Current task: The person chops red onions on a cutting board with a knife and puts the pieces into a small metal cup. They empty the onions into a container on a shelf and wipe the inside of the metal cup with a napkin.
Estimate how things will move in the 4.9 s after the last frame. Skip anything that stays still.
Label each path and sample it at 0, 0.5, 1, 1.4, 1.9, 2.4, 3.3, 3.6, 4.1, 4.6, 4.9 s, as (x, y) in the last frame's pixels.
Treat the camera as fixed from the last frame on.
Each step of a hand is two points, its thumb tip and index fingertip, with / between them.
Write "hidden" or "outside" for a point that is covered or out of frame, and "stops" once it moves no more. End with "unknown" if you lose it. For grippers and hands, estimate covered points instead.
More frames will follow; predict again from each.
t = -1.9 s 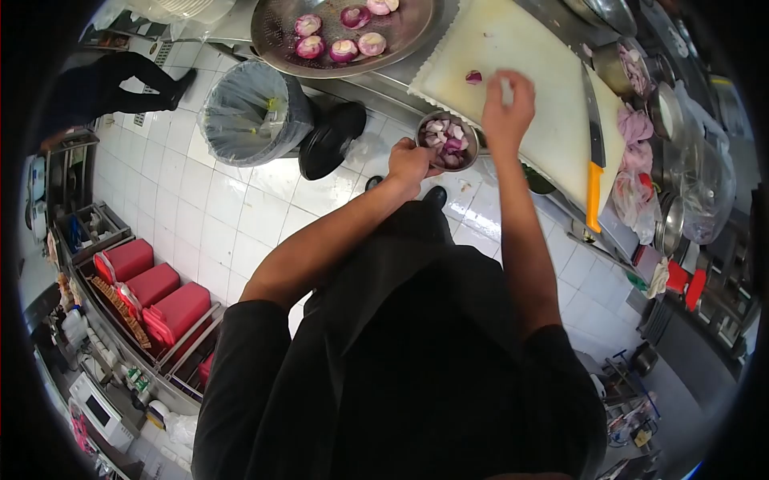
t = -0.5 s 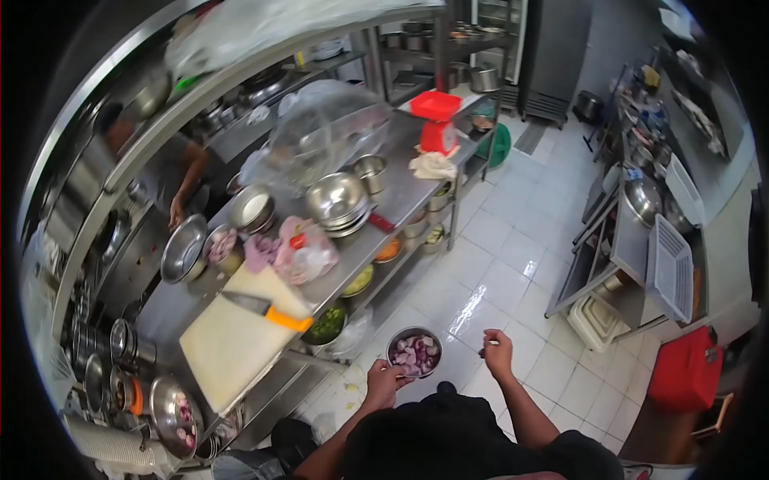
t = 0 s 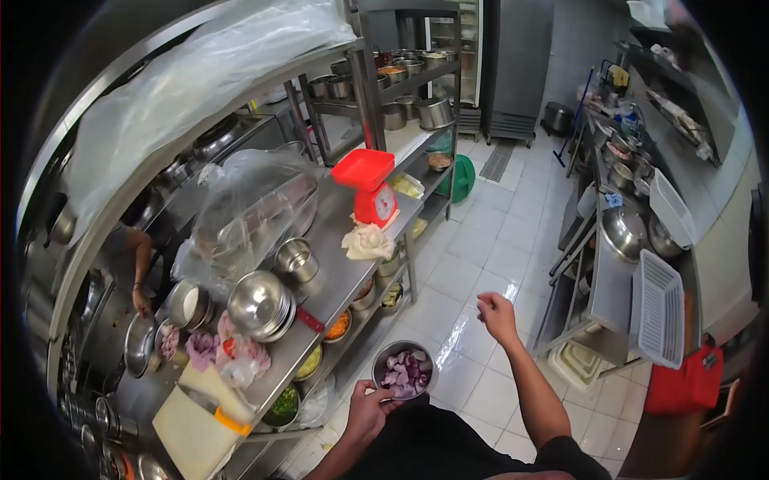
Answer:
small metal cup of chopped onions: (402, 371) (448, 235) (434, 173) (426, 161) (436, 160) (453, 137) (490, 104) (485, 108) (468, 117) (455, 78) (422, 31)
cylindrical steel container: hidden hidden (400, 50) (400, 50) (398, 41) (458, 43) (496, 66) (492, 68) (486, 75) (494, 84) (496, 92)
left hand: (393, 390)/(378, 383) (433, 234)/(423, 230) (434, 168)/(423, 169) (434, 154)/(427, 156) (444, 154)/(436, 156) (453, 134)/(445, 133) (485, 101)/(479, 100) (481, 105)/(474, 104) (465, 115)/(457, 114) (450, 72)/(444, 71) (414, 28)/(413, 29)
right hand: (480, 301)/(479, 298) (511, 167)/(509, 166) (427, 40)/(425, 41) (401, 54)/(401, 54) (397, 41)/(400, 42) (461, 46)/(464, 46) (503, 78)/(512, 82) (500, 81)/(507, 84) (492, 85)/(491, 86) (505, 91)/(505, 89) (506, 94)/(508, 92)

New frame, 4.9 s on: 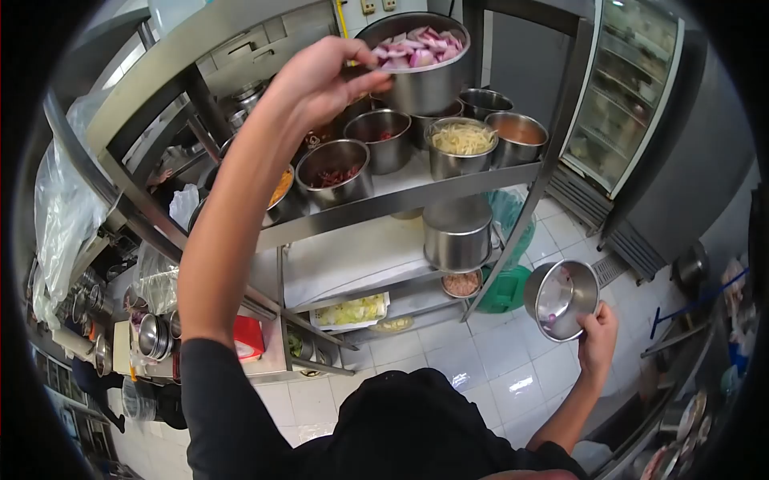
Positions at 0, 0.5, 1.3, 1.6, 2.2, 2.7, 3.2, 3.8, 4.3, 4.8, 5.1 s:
small metal cup of chopped onions: (416, 62) (443, 63) (450, 83) (450, 83) (450, 83) (450, 83) (450, 83) (450, 83) (450, 83) (450, 83) hidden
cylindrical steel container: (562, 300) (571, 305) (543, 266) (470, 277) (329, 350) (318, 364) (317, 364) (348, 383) (359, 337) (396, 287) (395, 277)
left hand: (368, 57)/(373, 57) (444, 71)/(427, 61) (502, 63)/(487, 43) (436, 275)/(416, 249) (278, 331)/(315, 323) (279, 344)/(320, 329) (289, 344)/(319, 334) (321, 358)/(346, 366) (321, 320)/(359, 325) (342, 278)/(379, 263) (338, 270)/(372, 253)
right hand: (581, 315)/(587, 316) (585, 321)/(590, 321) (565, 274)/(576, 281) (499, 275)/(515, 281) (314, 354)/(306, 342) (322, 394)/(318, 390) (318, 387)/(318, 383) (334, 411)/(349, 412) (339, 384)/(366, 378) (447, 30)/(451, 28) (436, 41)/(447, 37)

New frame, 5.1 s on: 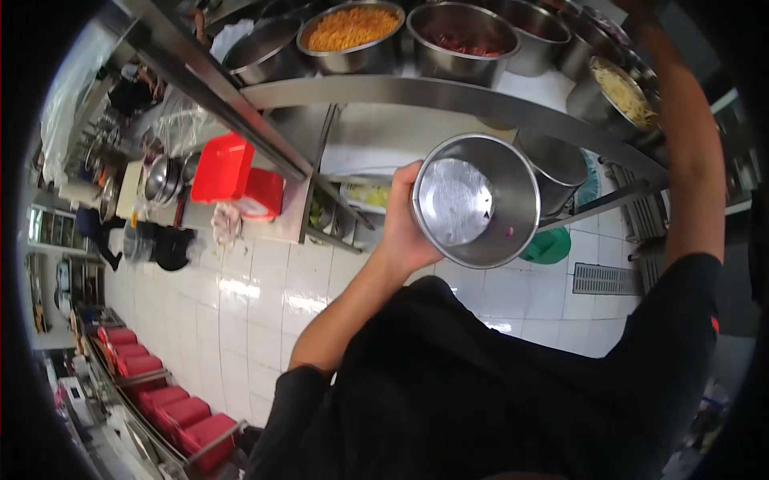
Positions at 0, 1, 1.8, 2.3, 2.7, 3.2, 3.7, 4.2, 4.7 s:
cylindrical steel container: (476, 200) (240, 322) (140, 323) (123, 302) (113, 248) (116, 239) (114, 258) (113, 301) (100, 336)
pink-purple cloth: hidden (145, 167) (145, 167) (162, 157) (125, 151) (107, 235) (105, 178) (144, 175) (144, 175)
left hand: (411, 163)/(467, 161) (210, 314)/(229, 305) (134, 346)/(135, 324) (118, 316)/(117, 302) (105, 259)/(108, 245) (106, 239)/(113, 228) (107, 266)/(112, 252) (109, 314)/(110, 301) (100, 349)/(98, 337)
right hand: outside (253, 349)/(250, 351) (150, 228)/(151, 227) (152, 152)/(161, 151) (111, 142)/(114, 137) (80, 228)/(86, 215) (90, 168)/(92, 160) (112, 212)/(112, 208) (198, 277)/(201, 275)

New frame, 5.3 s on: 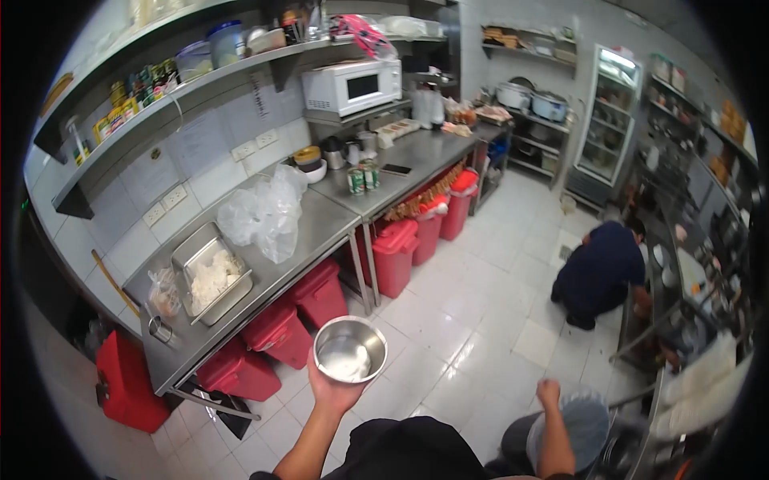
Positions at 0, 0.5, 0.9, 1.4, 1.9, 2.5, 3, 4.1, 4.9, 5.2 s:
cylindrical steel container: (350, 350) (340, 259) (334, 211) (346, 204) (359, 199) (374, 193) (372, 203) (381, 194) stops
pink plastic napkin pack: (363, 35) (363, 35) (363, 35) (374, 27) (353, 22) (345, 16) stops
left hand: (313, 346)/(347, 332) (312, 260)/(333, 251) (315, 214)/(327, 205) (348, 203)/(336, 209) unknown
right hand: (536, 383)/(537, 386) (428, 211)/(424, 209) (407, 97)/(404, 95) (382, 32)/(386, 27) (351, 20)/(347, 21) (339, 10)/(337, 9) (343, 10)/(344, 11) (340, 12)/(340, 6) (337, 18)/(337, 10) (337, 22)/(337, 12)

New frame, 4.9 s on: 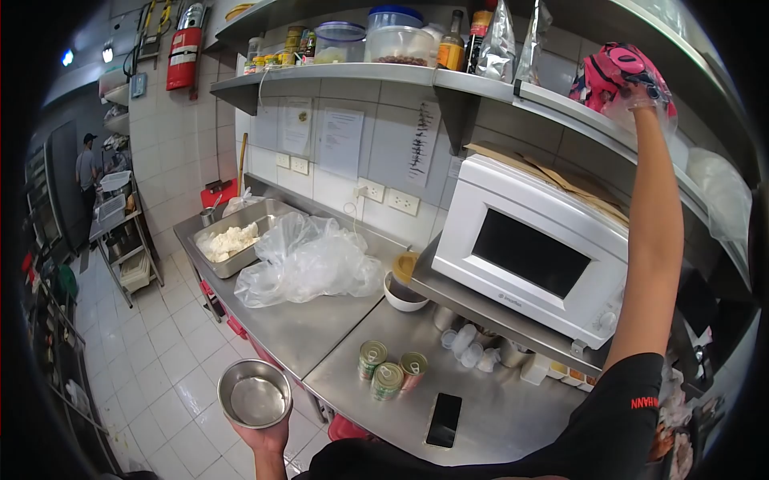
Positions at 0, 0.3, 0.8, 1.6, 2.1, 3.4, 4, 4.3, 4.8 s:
cylindrical steel container: (255, 394) (257, 391) (374, 230) (472, 171) (518, 145) (136, 405) (98, 386) (86, 379) (65, 344)
pink plastic napkin pack: (621, 82) (621, 84) (623, 128) (632, 179) (639, 180) hidden hidden hidden hidden
white paper napkin: hidden hidden hidden (648, 270) (640, 366) hidden hidden (105, 382) hidden
left hand: (226, 398)/(243, 377) (229, 396)/(246, 376) (336, 242)/(379, 188) (607, 47)/(631, 65) (441, 109)/(510, 101) (116, 391)/(129, 393) (82, 385)/(91, 385) (73, 377)/(82, 377) (54, 342)/(62, 342)
right hand: (609, 85)/(616, 71) (603, 91)/(612, 72) (597, 163)/(615, 132) (645, 283)/(650, 250) (644, 400)/(646, 376) (148, 417)/(144, 412) (96, 373)/(97, 379) (104, 383)/(103, 387) (73, 347)/(72, 351)

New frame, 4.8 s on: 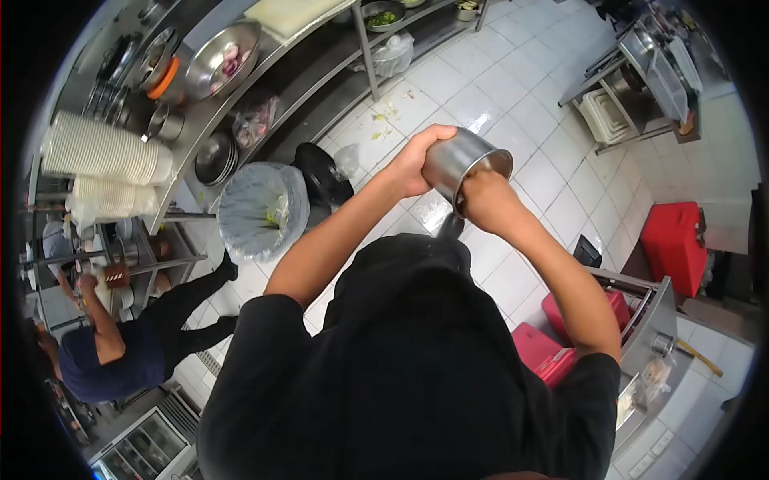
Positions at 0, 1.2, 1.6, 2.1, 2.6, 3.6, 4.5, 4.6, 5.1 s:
cylindrical steel container: (466, 167) (431, 35) (407, 6) (466, 14) (463, 14) (410, 12) outside outside (223, 12)
white paper napkin: hidden (427, 49) outside (460, 28) outside (428, 4) outside outside outside
left hand: (448, 125)/(465, 137) (398, 13)/(427, 18) outside outside outside (378, 0)/(394, 2) outside outside outside/(208, 6)
right hand: (473, 195)/(463, 187) (432, 50)/(425, 50) outside (465, 30)/(455, 28) outside (433, 1)/(419, 1) outside outside outside

